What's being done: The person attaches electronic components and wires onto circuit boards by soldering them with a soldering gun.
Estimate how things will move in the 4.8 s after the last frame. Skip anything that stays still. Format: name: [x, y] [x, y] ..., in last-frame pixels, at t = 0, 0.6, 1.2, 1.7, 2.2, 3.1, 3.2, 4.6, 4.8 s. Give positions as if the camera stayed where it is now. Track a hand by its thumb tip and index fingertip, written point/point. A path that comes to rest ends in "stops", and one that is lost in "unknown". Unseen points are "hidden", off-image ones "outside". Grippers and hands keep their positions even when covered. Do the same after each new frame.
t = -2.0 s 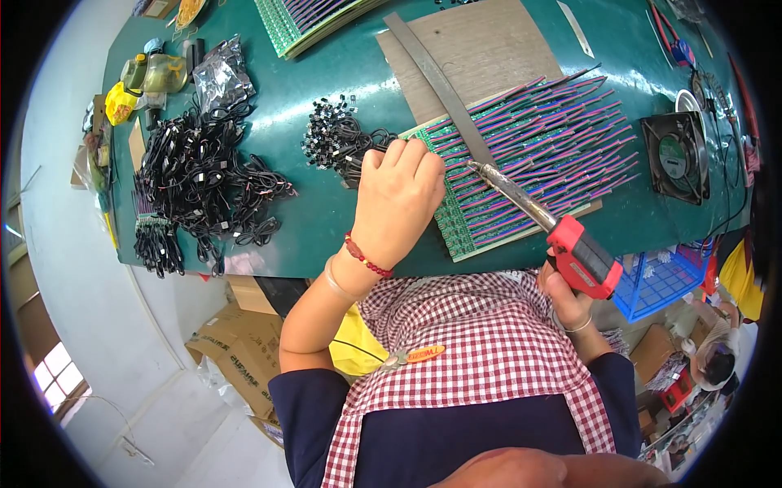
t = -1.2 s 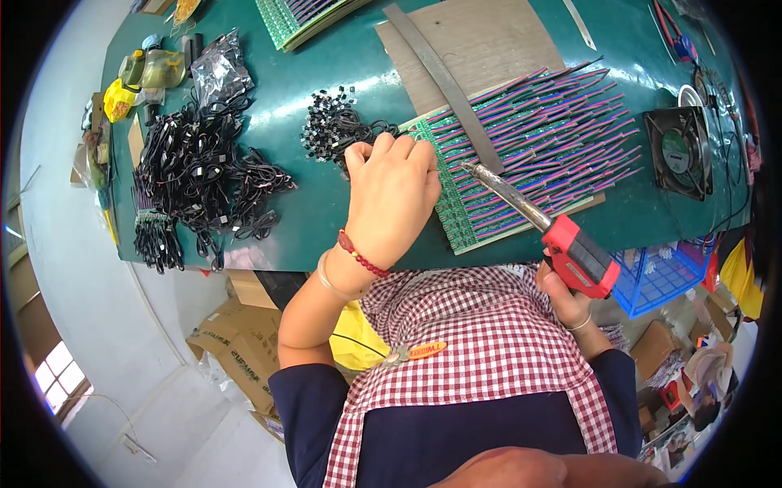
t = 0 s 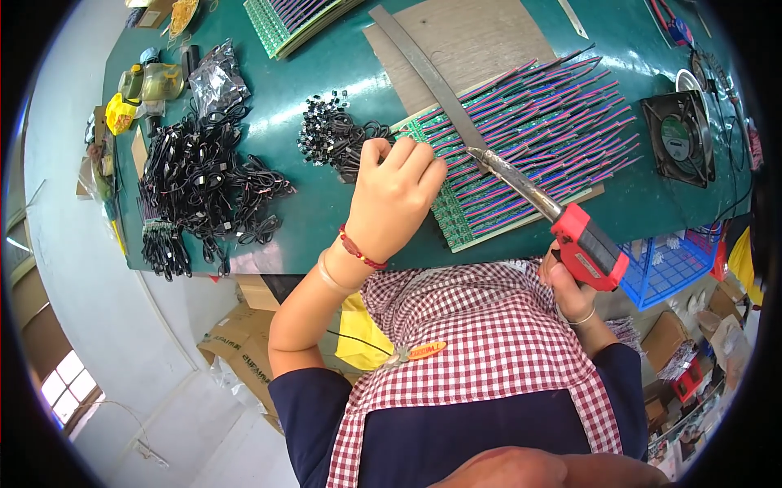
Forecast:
red soldering gun: [571, 227] [571, 226] [564, 230] [567, 228] [564, 227] [538, 235] [538, 235] [539, 236] [549, 235]
left hand: [428, 176]/[432, 171] [423, 175]/[421, 163] [423, 170]/[425, 168] [428, 174]/[428, 175] [423, 176]/[422, 175] [418, 172]/[417, 170] stops
right hand: [550, 270]/[548, 261] [550, 270]/[548, 253] [546, 271]/[546, 248] [549, 270]/[546, 256] [546, 270]/[544, 252] [531, 275]/[531, 275] [531, 275]/[531, 275] [531, 277]/[528, 260] [535, 277]/[534, 247]

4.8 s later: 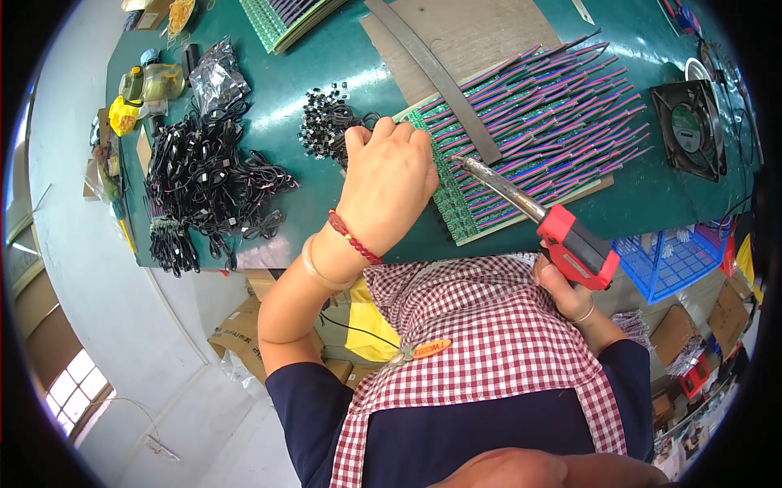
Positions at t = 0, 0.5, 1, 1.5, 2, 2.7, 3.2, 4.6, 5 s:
red soldering gun: [557, 227] [601, 197] [612, 187] [613, 183] [612, 171] [618, 179] [487, 162] [568, 213] [561, 159]
bunch of black USB cables: [263, 190] [259, 189] [269, 191] [303, 187] stops
coiled black USB cable: hidden hidden hidden hidden [351, 235] [353, 189] [431, 260] hidden [444, 231]
left hand: [421, 161]/[418, 160] [279, 197]/[255, 186] [301, 216]/[285, 201] [292, 173]/[285, 151] [352, 247]/[353, 235] [354, 176]/[343, 180] [433, 236]/[443, 234] [426, 168]/[422, 167] [467, 228]/[458, 221]
right hand: [542, 271]/[542, 240] [576, 247]/[575, 210] [585, 234]/[577, 197] [584, 233]/[580, 196] [587, 223]/[576, 179] [585, 236]/[574, 186] [465, 241]/[465, 197] [553, 261]/[558, 240] [530, 236]/[538, 185]

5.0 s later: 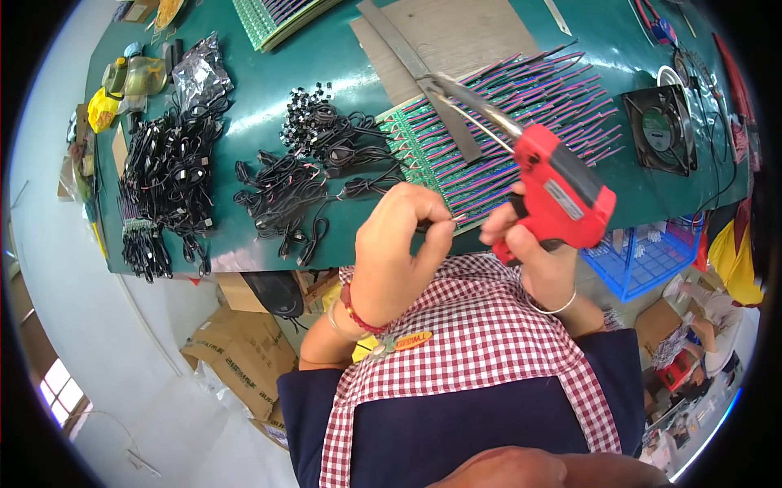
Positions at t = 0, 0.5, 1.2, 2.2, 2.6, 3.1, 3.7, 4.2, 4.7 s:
red soldering gun: [539, 156] [517, 147] [540, 212] [532, 218] [540, 221] [544, 224] [532, 230] [542, 232] [573, 209]
coiled black USB cable: [426, 226] [447, 245] hidden hidden hidden hidden [333, 189] stops
left hand: [449, 223]/[441, 215] [448, 239]/[447, 234] [406, 170]/[403, 164] [407, 168]/[406, 163] [409, 166]/[406, 162] [408, 166]/[405, 160] [407, 173]/[406, 166] [408, 173]/[408, 166] [407, 185]/[411, 167]
right hand: [512, 228]/[516, 182] [479, 228]/[481, 210] [533, 256]/[532, 227] [524, 262]/[523, 250] [530, 262]/[530, 237] [532, 265]/[533, 234] [522, 272]/[522, 249] [527, 272]/[523, 260] [552, 250]/[548, 215]

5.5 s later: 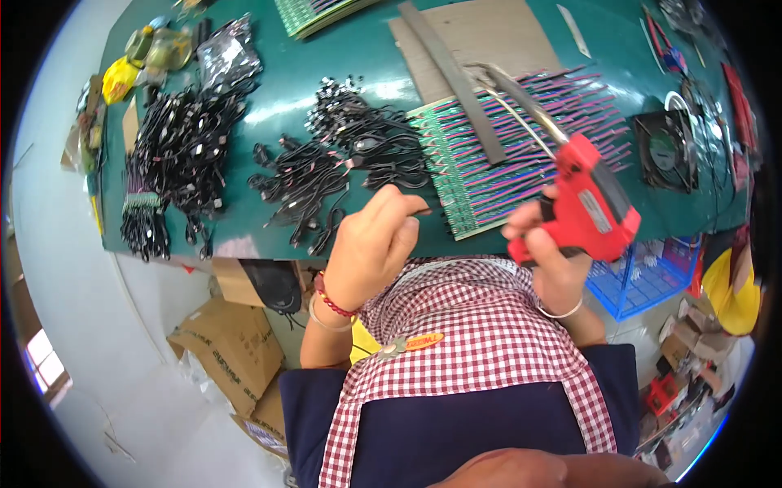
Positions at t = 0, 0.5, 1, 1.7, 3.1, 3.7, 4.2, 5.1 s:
red soldering gun: [578, 167] [508, 172] [531, 164] [553, 236] [544, 242] [553, 242] [553, 247] [541, 250]
coiled black USB cable: [417, 213] [444, 244] [453, 244] [357, 190] [358, 192] [358, 192] [356, 183] [382, 178]
left hand: [403, 216]/[415, 208] [461, 240]/[461, 235] [473, 244]/[465, 239] [432, 189]/[430, 182] [434, 185]/[433, 178] [433, 184]/[433, 177] [435, 186]/[436, 184] [440, 182]/[437, 182]
right hand: [541, 232]/[552, 187] [485, 233]/[487, 219] [494, 225]/[497, 211] [539, 269]/[540, 257] [530, 280]/[534, 264] [540, 273]/[539, 268] [533, 283]/[536, 268] [525, 287]/[530, 273]

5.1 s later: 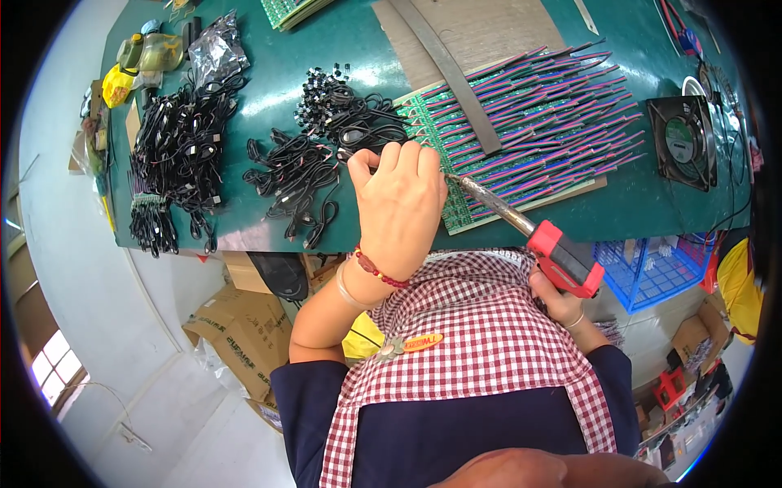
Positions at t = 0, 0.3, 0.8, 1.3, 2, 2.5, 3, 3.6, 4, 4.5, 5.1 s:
red soldering gun: [546, 242] [551, 241] [544, 242] [554, 239] [557, 236] [545, 226] [545, 223] [549, 236] [541, 238] [551, 241] [572, 236]
coiled black USB cable: [370, 170] [372, 166] [375, 160] [379, 153] [376, 164] hidden hidden [363, 161] [368, 153] [364, 154] [361, 158]
right hand: [529, 281]/[534, 265] [531, 279]/[534, 267] [527, 282]/[531, 267] [536, 276]/[536, 261] [540, 275]/[539, 267] [533, 270]/[540, 257] [535, 270]/[540, 252] [534, 275]/[532, 266] [529, 276]/[529, 275] [531, 279]/[532, 274] [545, 272]/[548, 242]

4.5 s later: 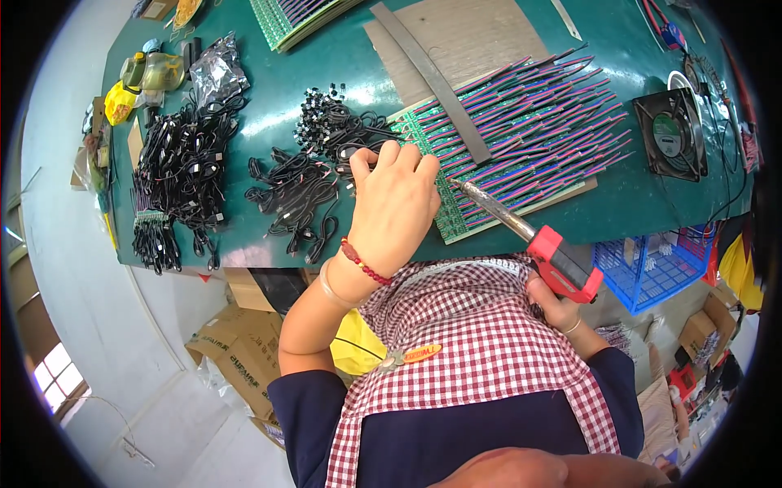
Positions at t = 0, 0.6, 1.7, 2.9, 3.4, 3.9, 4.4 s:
red soldering gun: [546, 246] [566, 239] [503, 184] [541, 146] [495, 166] [563, 224] [555, 246]
coiled black USB cable: [360, 171] [358, 174] [376, 188] stops
coiled black USB cable: hidden hidden [428, 263] [451, 251] [436, 258] [399, 192] [405, 189]
left hand: [424, 182]/[427, 180] [425, 182]/[428, 182] [456, 264]/[451, 258] [445, 236]/[453, 249] [462, 252]/[461, 249] [430, 196]/[425, 195] [430, 197]/[423, 199]
right hand: [528, 285]/[529, 280] [541, 277]/[543, 247] [465, 268]/[467, 234] [505, 227]/[520, 179] [474, 245]/[478, 214] [552, 268]/[551, 236] [538, 284]/[539, 270]

